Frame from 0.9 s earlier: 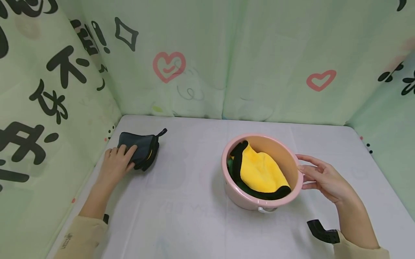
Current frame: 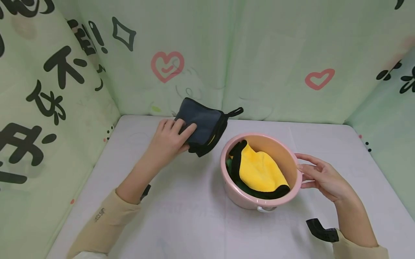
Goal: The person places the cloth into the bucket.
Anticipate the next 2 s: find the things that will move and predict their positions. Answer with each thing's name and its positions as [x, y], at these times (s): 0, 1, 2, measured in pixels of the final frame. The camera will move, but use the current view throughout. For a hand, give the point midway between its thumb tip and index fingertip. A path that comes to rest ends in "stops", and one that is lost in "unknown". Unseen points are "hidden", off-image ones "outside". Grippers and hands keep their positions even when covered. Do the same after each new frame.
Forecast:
folded dark gray cloth: [202, 125] [262, 157] hidden
left hand: [198, 136] [257, 164] unknown

